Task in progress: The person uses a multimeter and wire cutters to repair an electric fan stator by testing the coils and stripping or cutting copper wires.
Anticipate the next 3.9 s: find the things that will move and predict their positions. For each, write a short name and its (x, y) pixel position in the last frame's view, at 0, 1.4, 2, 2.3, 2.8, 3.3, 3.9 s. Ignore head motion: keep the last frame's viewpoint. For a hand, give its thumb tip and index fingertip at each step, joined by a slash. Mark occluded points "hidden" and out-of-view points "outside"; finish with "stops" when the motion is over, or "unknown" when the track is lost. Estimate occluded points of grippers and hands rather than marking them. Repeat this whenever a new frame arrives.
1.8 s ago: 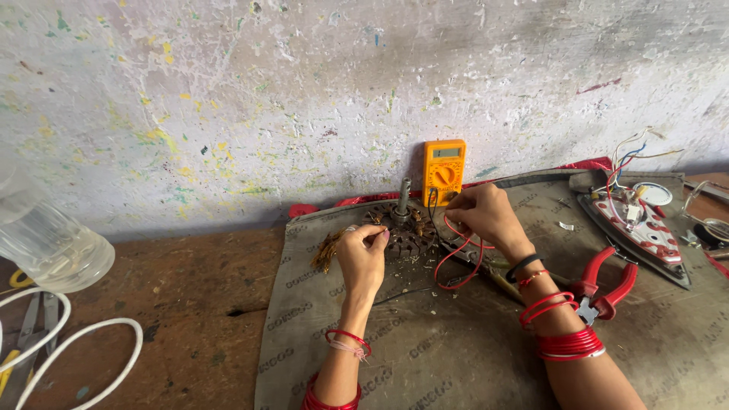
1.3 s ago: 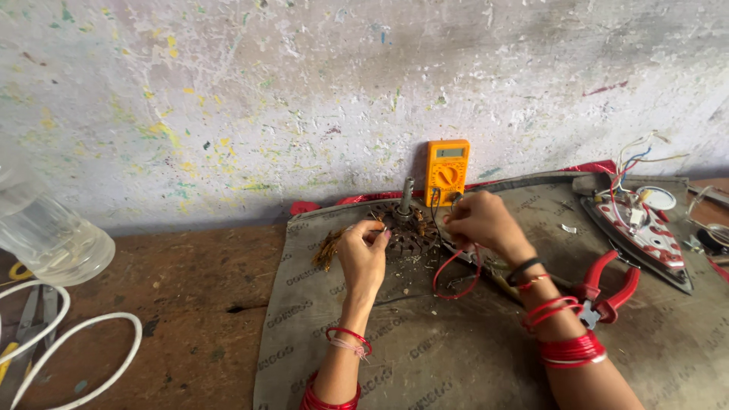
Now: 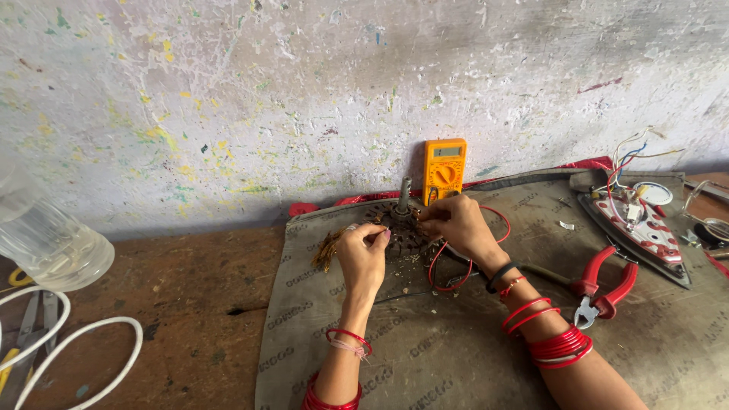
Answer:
round metal fan stator with shaft: (404, 229) (404, 229) (404, 229) (385, 225) (382, 228) (383, 225) (386, 222)
red multimeter test lead: (449, 269) (437, 259) (485, 227) stops
left hand: (388, 232)/(383, 229) (339, 213)/(339, 216) (367, 213)/(369, 211) stops
right hand: (426, 225)/(424, 217) (428, 208)/(426, 199) (406, 230)/(405, 221) (405, 229)/(401, 220) (394, 238)/(391, 225) (396, 236)/(398, 230) (397, 235)/(398, 229)

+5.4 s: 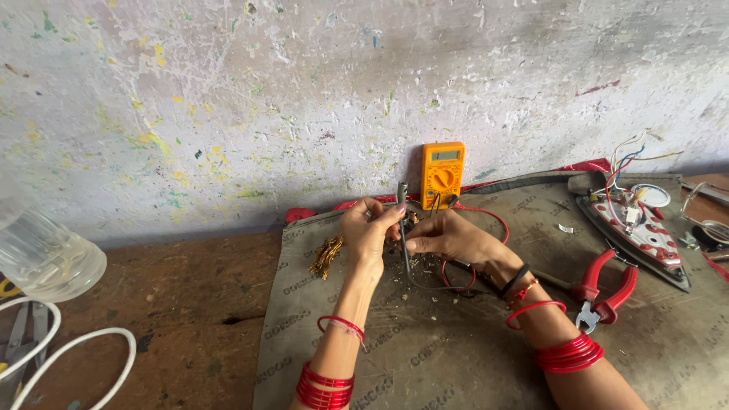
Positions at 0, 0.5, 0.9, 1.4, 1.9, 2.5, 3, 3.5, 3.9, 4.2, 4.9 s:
red multimeter test lead: (484, 233) (484, 232) (494, 225) (535, 226) (559, 229) (528, 227) stops
black multimeter test lead: (407, 253) (463, 216) (466, 207) (506, 202) (502, 197) (517, 209) stops
left hand: (400, 208)/(387, 215) (419, 204)/(412, 202) (405, 198)/(398, 201) (390, 196)/(377, 192) (389, 200)/(380, 196) (382, 226)/(386, 219) (365, 248)/(388, 232) (380, 254)/(389, 228) (380, 241)/(383, 217) (388, 218)/(382, 201) (396, 220)/(384, 195)
right hand: (407, 248)/(406, 247) (520, 163)/(518, 162) (594, 154)/(593, 152) (468, 224)/(449, 228) (501, 212)/(486, 203) (419, 225)/(419, 215) (426, 222)/(427, 220) (420, 254)/(419, 226) (420, 238)/(415, 220) (422, 215)/(427, 198) (422, 210)/(417, 187)

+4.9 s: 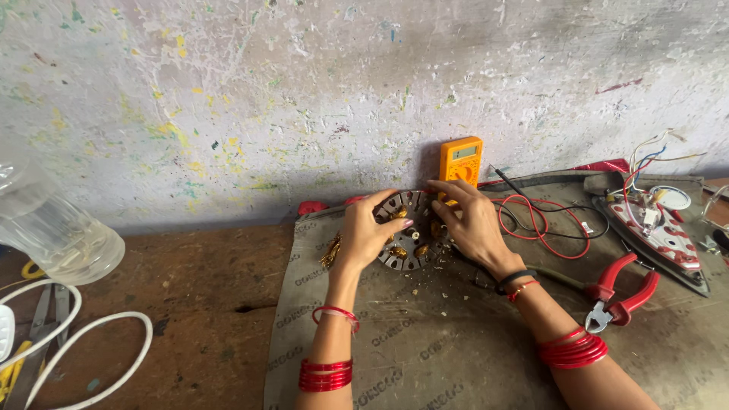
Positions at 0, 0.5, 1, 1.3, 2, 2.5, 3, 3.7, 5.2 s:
round metal fan stator with shaft: (410, 230) (417, 228) (418, 230) (421, 230) (420, 230) (420, 232) (423, 230) stops
red-handled wire cutters: (615, 295) (615, 295) (615, 295) (615, 295) (615, 295) (615, 295) (615, 295) (615, 295) (618, 279)
olive-handled pliers: (552, 278) (552, 278) (552, 278) (552, 278) (552, 278) (552, 278) (552, 278) (498, 272) (545, 297)
left hand: (408, 216)/(397, 190) (414, 205)/(407, 180) (393, 190)/(389, 171) (422, 224)/(417, 193) (420, 223)/(413, 193) (419, 226)/(420, 197) (421, 223)/(414, 185) (420, 212)/(421, 194) (419, 213)/(420, 204)
right hand: (435, 206)/(431, 183) (435, 202)/(443, 197) (420, 223)/(417, 187) (426, 216)/(424, 185) (423, 212)/(427, 185) (416, 208)/(428, 191) (424, 216)/(431, 184) (495, 299)/(501, 240) (645, 293)/(629, 259)

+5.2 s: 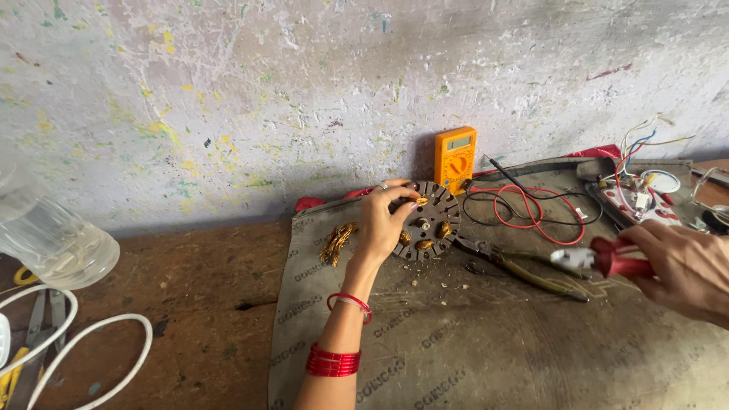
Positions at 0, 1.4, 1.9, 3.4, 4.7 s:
red-handled wire cutters: (613, 261) (461, 254) (478, 256) (469, 281) (476, 278)
left hand: (416, 206)/(416, 196) (423, 212)/(422, 205) (427, 215)/(430, 208) (412, 201)/(413, 194) (428, 201)/(416, 203)
right hand: (639, 276)/(623, 244) (462, 251)/(457, 271) (470, 254)/(469, 277) (452, 261)/(467, 238) (443, 193)/(447, 188)

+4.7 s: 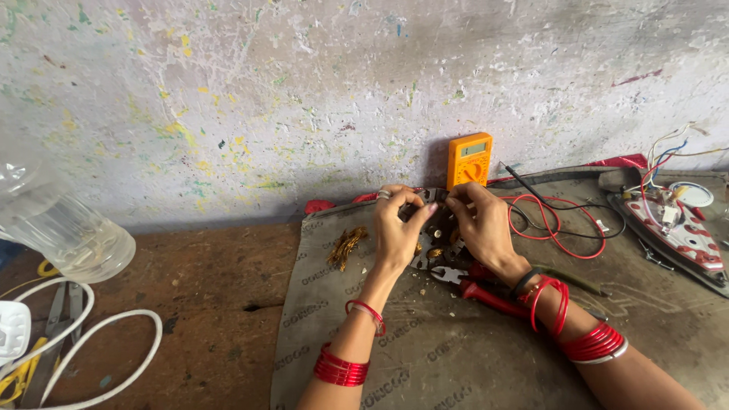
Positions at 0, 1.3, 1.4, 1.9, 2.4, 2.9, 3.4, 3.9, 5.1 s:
round metal fan stator with shaft: (434, 230) (432, 231) (431, 231) (433, 232) (432, 228) (432, 229) (431, 229) (437, 230) (448, 235)
red-handled wire cutters: (481, 287) (481, 287) (481, 287) (481, 287) (478, 284) (483, 267) (469, 255) (482, 261) (495, 288)
left hand: (435, 208)/(423, 210) (412, 197)/(412, 194) (411, 196)/(409, 192) (417, 200)/(415, 192) (424, 207)/(422, 201) (421, 203)/(402, 183) (424, 219)/(419, 188) (429, 222)/(432, 192) (435, 229)/(446, 200)
right hand: (451, 201)/(455, 196) (446, 210)/(447, 201) (445, 210)/(445, 202) (456, 204)/(451, 193) (488, 317)/(488, 256) (517, 283)/(509, 257) (490, 273)/(479, 274) (497, 280)/(493, 274) (504, 294)/(481, 301)

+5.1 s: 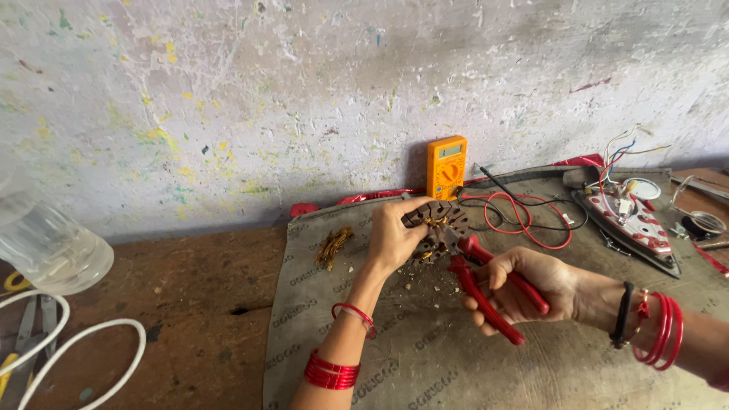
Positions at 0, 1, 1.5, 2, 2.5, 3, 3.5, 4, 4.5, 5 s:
round metal fan stator with shaft: (435, 229) (436, 229) (424, 223) stops
red-handled wire cutters: (483, 273) (476, 273) (465, 262) (466, 279) stops
left hand: (423, 224)/(432, 196) (423, 226)/(434, 198) (418, 216)/(416, 190) (412, 213)/(410, 184) (408, 209)/(408, 201) (408, 203)/(406, 199) (405, 201)/(404, 196) (422, 199)/(408, 203) (402, 196)/(397, 191) (414, 197)/(403, 185)
right hand: (490, 279)/(469, 288) (468, 300)/(471, 295) (462, 282)/(480, 258) (425, 208)/(422, 192) (420, 210)/(419, 201) (421, 209)/(420, 198) (424, 205)/(426, 194) (422, 207)/(423, 201) (427, 198)/(430, 192) (417, 202)/(422, 184)

